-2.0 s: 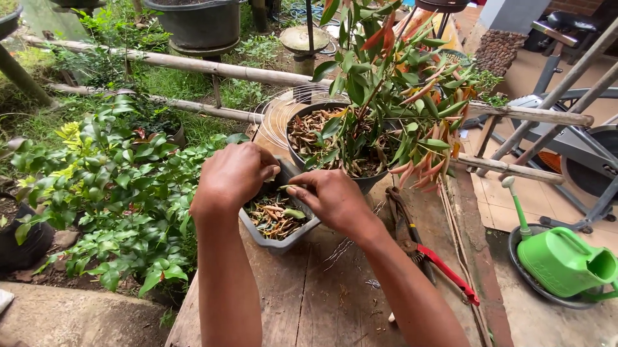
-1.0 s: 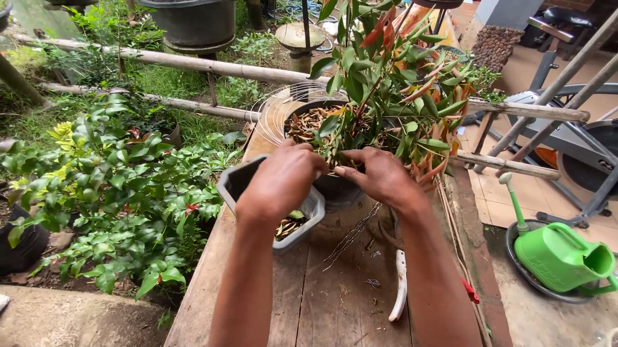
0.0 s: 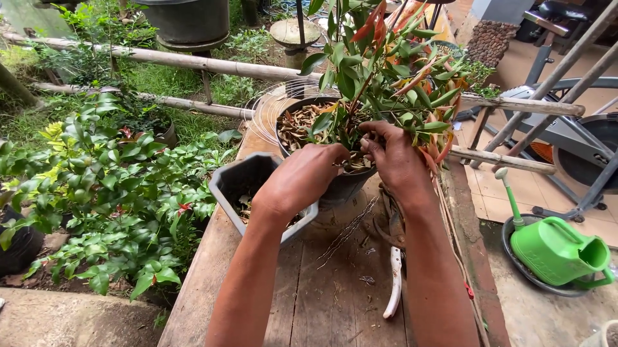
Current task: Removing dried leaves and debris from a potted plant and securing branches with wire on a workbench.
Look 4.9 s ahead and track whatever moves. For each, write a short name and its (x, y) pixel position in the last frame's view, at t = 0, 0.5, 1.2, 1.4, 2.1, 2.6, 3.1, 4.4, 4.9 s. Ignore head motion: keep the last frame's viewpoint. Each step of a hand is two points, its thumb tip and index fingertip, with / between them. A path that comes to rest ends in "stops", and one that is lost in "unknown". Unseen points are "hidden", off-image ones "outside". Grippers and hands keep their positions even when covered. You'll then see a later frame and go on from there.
potted plant with green and reddish leaves: (362, 104) (362, 104) (362, 104) (362, 104) (362, 104) (362, 104) (362, 104) (377, 114) (377, 112)
left hand: (335, 174)/(346, 157) (338, 139)/(343, 121) (280, 160)/(273, 164) (266, 179)/(266, 182) (325, 151)/(331, 132) (256, 174)/(257, 173) (282, 157)/(274, 153) (287, 153)/(286, 126) (291, 161)/(278, 158)
right hand: (366, 139)/(361, 125) (363, 136)/(347, 128) (355, 156)/(351, 144) (348, 169)/(345, 158) (342, 142)/(341, 135) (308, 165)/(303, 154) (333, 179)/(326, 167) (301, 170)/(308, 162) (328, 239)/(316, 223)

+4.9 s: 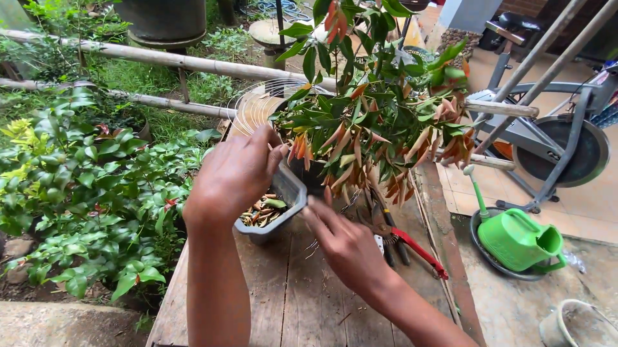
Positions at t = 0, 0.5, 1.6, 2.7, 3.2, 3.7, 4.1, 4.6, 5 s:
red and white pruning shears: (388, 234) (388, 234) (403, 229) (465, 270) (480, 260) (496, 208) (512, 177) (501, 172) (486, 167)
left hand: (284, 151)/(271, 149) (311, 176)/(297, 169) (324, 180)/(315, 158) (372, 206)/(361, 190) (388, 217)/(378, 191) (444, 219)/(437, 158) (435, 162)/(421, 133) (430, 146)/(422, 149) (441, 152)/(424, 145)
right hand: (319, 226)/(307, 211) (371, 247)/(399, 235) (382, 250)/(416, 214) (448, 299)/(419, 252) (438, 271)/(437, 240) (464, 216)/(462, 217) (478, 188)/(483, 173) (481, 187)/(489, 171) (472, 183)/(486, 167)

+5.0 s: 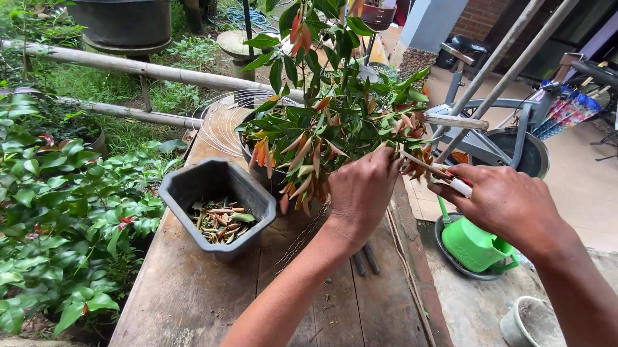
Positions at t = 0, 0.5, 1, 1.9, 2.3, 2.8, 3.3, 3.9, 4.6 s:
red and white pruning shears: (443, 175) (440, 172) (440, 174) (412, 281) (367, 270) (344, 257) (364, 254) (369, 230) (368, 245)
left hand: (403, 161)/(388, 155) (396, 160)/(387, 158) (393, 154)/(386, 161) (294, 151)/(279, 153) (221, 178)/(214, 183) (281, 210)/(276, 205) (296, 220)/(278, 226) (293, 224)/(294, 240) (323, 213)/(312, 204)
right hand: (432, 191)/(444, 176) (432, 189)/(448, 177) (429, 189)/(447, 179) (404, 299)/(411, 266) (362, 283)/(375, 255) (331, 272)/(349, 241) (349, 269)/(342, 255) (348, 237)/(338, 220) (353, 256)/(350, 238)

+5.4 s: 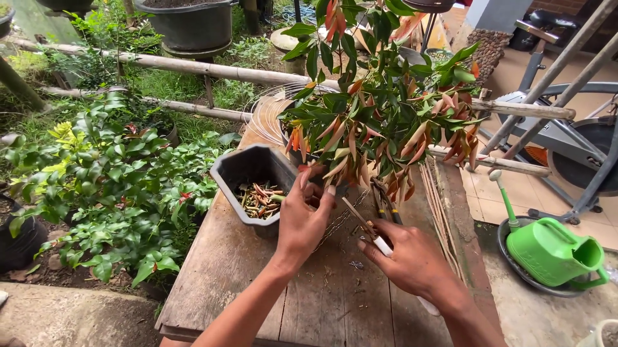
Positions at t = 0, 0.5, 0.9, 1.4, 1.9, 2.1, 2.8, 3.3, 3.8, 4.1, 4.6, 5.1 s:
red and white pruning shears: (373, 234) (403, 237) (416, 229) (394, 213) (367, 215) (367, 227) (301, 201) (290, 201) (298, 204) (297, 207) (360, 258) (364, 282)
left hand: (333, 188)/(326, 169) (338, 160)/(324, 156) (317, 158)/(327, 183) (318, 166)/(332, 197) (310, 171)/(311, 194) (308, 173)/(303, 194) (301, 171)/(306, 184) (300, 170)/(307, 191) (301, 172)/(305, 188) (303, 172)/(306, 185) (304, 191)/(300, 194) (260, 171)/(256, 174)
right hand: (356, 244)/(361, 225) (362, 247)/(366, 230) (351, 235)/(355, 222) (346, 220)/(349, 218) (352, 233)/(351, 220) (350, 241)/(347, 229) (342, 211)/(347, 192) (336, 209)/(339, 200) (338, 209)/(342, 201) (336, 207)/(343, 199) (367, 257)/(380, 244) (355, 290)/(377, 255)

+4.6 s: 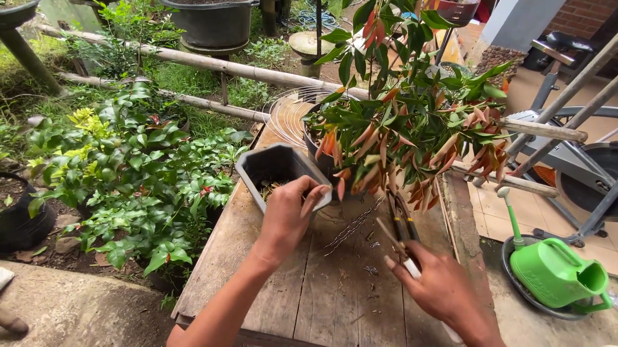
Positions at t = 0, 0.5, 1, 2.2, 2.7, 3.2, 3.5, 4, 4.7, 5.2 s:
red and white pruning shears: (405, 258) (390, 284) (364, 286) (394, 208) (383, 204) stops
small twisted wire piece: (375, 245) (375, 245) (375, 245) (375, 245) (394, 222) (432, 196) (520, 93) (472, 56) (414, 78) (387, 87)
left hand: (330, 192)/(324, 195) (284, 168)/(279, 172) (321, 220)/(320, 212) (348, 251)/(344, 249) (372, 223)/(371, 221) (389, 229)/(384, 223) (415, 141)/(408, 135) (396, 118)/(396, 115) (378, 149)/(377, 150) (365, 144)/(362, 147)
right hand: (386, 262)/(397, 250) (367, 294)/(390, 261) (333, 303)/(358, 264) (369, 219)/(380, 212) (377, 250)/(381, 243) (391, 230)/(394, 222) (418, 147)/(420, 145) (406, 127)/(397, 125) (385, 152)/(383, 148) (375, 139)/(372, 143)

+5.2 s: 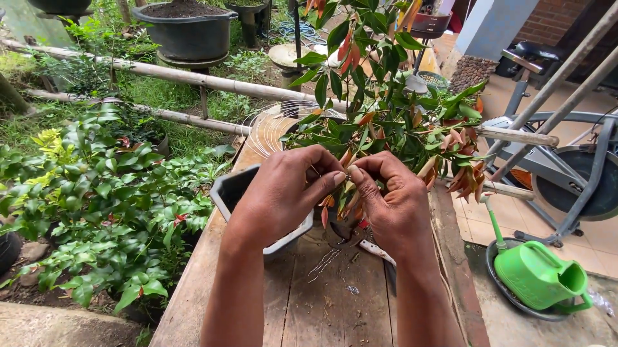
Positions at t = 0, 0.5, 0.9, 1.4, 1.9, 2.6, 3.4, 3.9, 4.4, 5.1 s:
small twisted wire piece: (347, 172) (351, 176) (353, 178) (353, 181) (362, 176) (361, 169) (367, 166) (357, 164) (356, 159) (370, 166)
left hand: (342, 177)/(340, 179) (352, 178)/(347, 179) (353, 177)/(350, 175) (355, 180)/(351, 177) (356, 173)/(355, 179) (351, 157)/(351, 167) (363, 169)/(362, 174) (357, 155)/(354, 164) (352, 156)/(353, 155) (361, 163)/(366, 157)
right hand: (353, 170)/(350, 173) (356, 180)/(349, 177) (357, 183)/(352, 178) (358, 181)/(356, 181) (369, 176)/(366, 176) (374, 164)/(371, 162) (377, 166)/(374, 167) (364, 170)/(363, 169) (367, 162)/(364, 162) (380, 165)/(373, 161)

